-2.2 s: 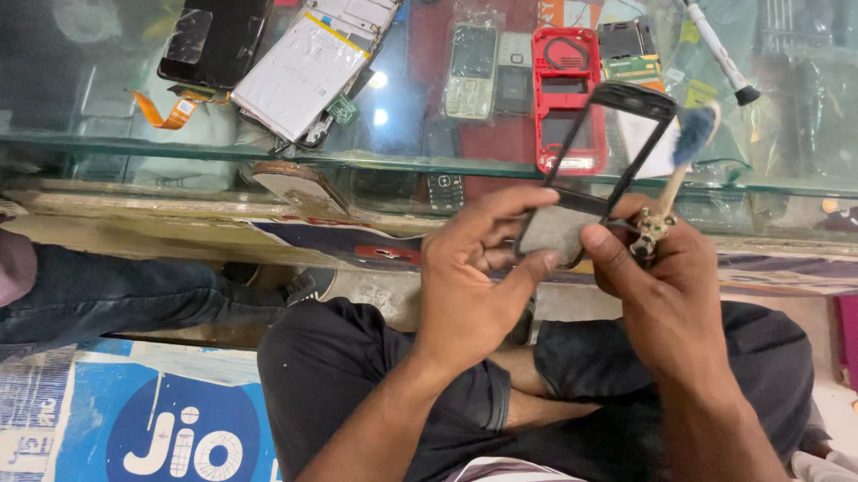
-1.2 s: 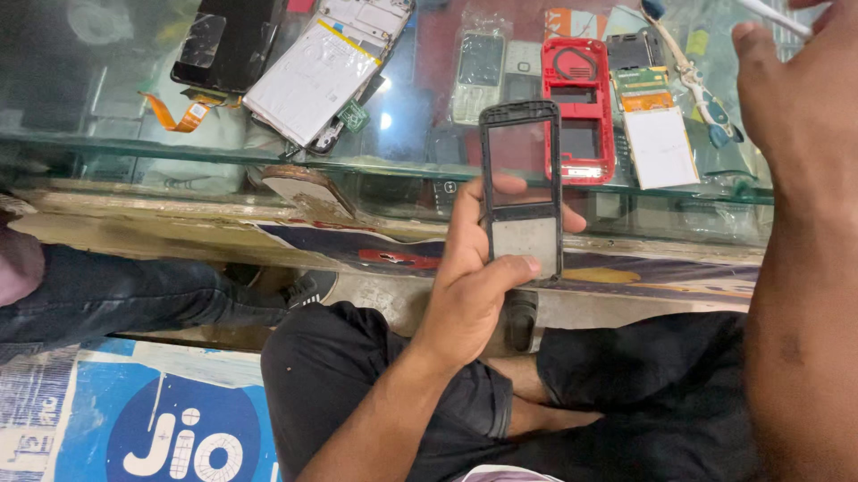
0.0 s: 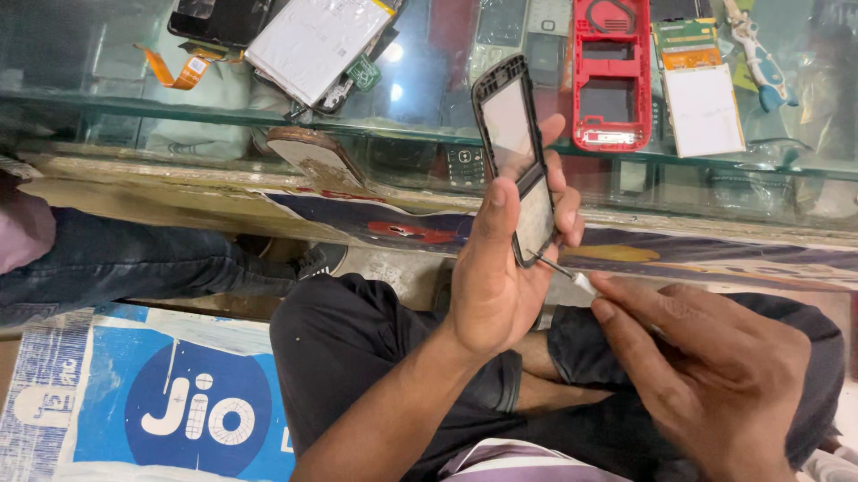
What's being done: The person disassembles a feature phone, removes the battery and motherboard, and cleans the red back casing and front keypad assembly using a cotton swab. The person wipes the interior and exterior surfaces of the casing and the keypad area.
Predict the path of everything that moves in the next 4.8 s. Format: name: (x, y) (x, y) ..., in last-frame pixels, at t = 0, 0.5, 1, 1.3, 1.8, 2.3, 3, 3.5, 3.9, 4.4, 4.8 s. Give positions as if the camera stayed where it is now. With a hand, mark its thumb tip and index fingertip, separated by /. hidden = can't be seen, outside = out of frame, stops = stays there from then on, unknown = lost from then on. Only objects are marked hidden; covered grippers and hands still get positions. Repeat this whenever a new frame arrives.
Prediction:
black phone front casing with keypad: (515, 161) (517, 164) (515, 160) (515, 169) (528, 174) (529, 179) (543, 182) (552, 186) (542, 183) (542, 184) (536, 177)
white precision screwdriver: (601, 295) (604, 305) (601, 290) (631, 241) (677, 246) (636, 230) (617, 218) (615, 216) (616, 217) (619, 249) (644, 220)
left hand: (485, 182)/(551, 134) (473, 189)/(569, 157) (485, 188)/(562, 139) (481, 188)/(558, 151) (506, 189)/(568, 157) (492, 205)/(562, 149) (509, 208)/(567, 141) (526, 209)/(580, 155) (504, 202)/(570, 155) (497, 196)/(574, 159) (496, 211)/(566, 148)
right hand: (607, 296)/(610, 262) (612, 318)/(612, 278) (610, 306)/(614, 269) (635, 272)/(646, 239) (670, 266)/(698, 218) (642, 253)/(625, 195) (551, 243)/(611, 227) (559, 243)/(612, 231) (551, 236)/(593, 239) (559, 248)/(576, 197) (548, 255)/(620, 232)

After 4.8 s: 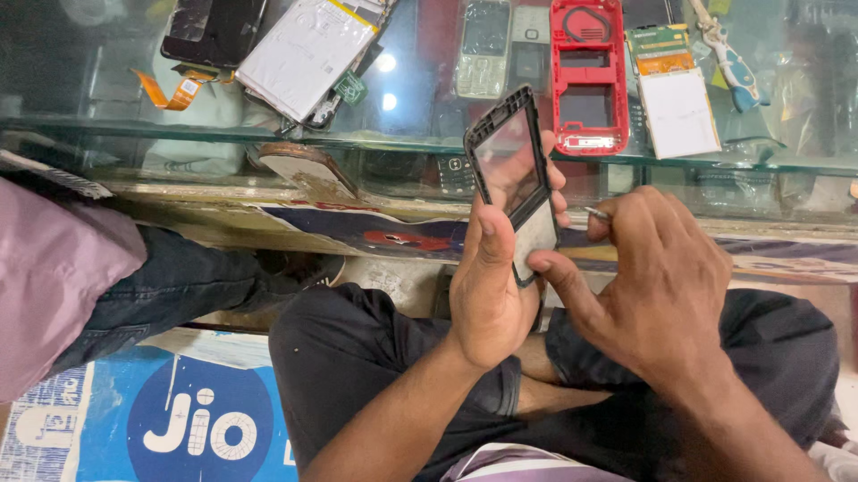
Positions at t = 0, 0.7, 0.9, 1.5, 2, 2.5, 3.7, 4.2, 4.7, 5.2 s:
black phone front casing with keypad: (513, 185) (524, 188) (527, 187) (536, 192) (537, 193) (523, 186) stops
white precision screwdriver: (619, 222) (613, 205) (618, 205) (653, 212) (649, 209) (652, 210) (647, 213) (614, 217) (631, 213) (631, 213)
left hand: (474, 219)/(543, 156) (486, 212)/(552, 160) (487, 209)/(554, 161) (498, 208)/(561, 153) (502, 205)/(567, 159) (486, 203)/(552, 160) (498, 208)/(562, 162) (483, 199)/(555, 161) (487, 202)/(554, 160) (490, 207)/(555, 164)
right hand: (532, 259)/(601, 235) (532, 259)/(612, 222) (534, 257)/(610, 223) (539, 255)/(600, 215) (540, 254)/(600, 217) (537, 251)/(604, 225) (540, 251)/(593, 210) (569, 235)/(595, 222) (595, 228)/(580, 199) (593, 226)/(579, 198)

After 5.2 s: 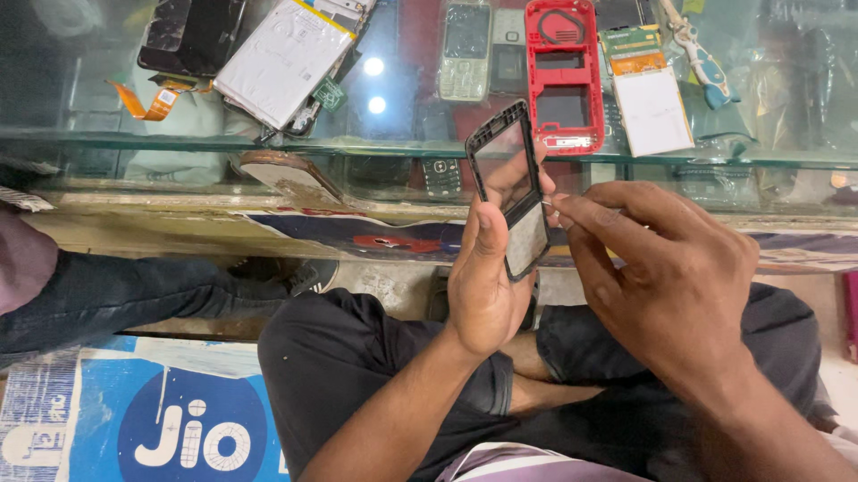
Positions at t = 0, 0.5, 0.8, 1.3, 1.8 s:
black phone front casing with keypad: (509, 189) (547, 191) (593, 175) (579, 169) (575, 169)
white precision screwdriver: (610, 212) (619, 228) (623, 236) (641, 254) (640, 252)
left hand: (472, 210)/(536, 165) (491, 210)/(524, 144) (553, 232)/(552, 185) (551, 221)/(543, 183) (554, 228)/(557, 197)
right hand: (574, 226)/(559, 199) (540, 263)/(566, 215) (573, 241)/(581, 214) (579, 234)/(600, 209) (587, 225)/(579, 201)

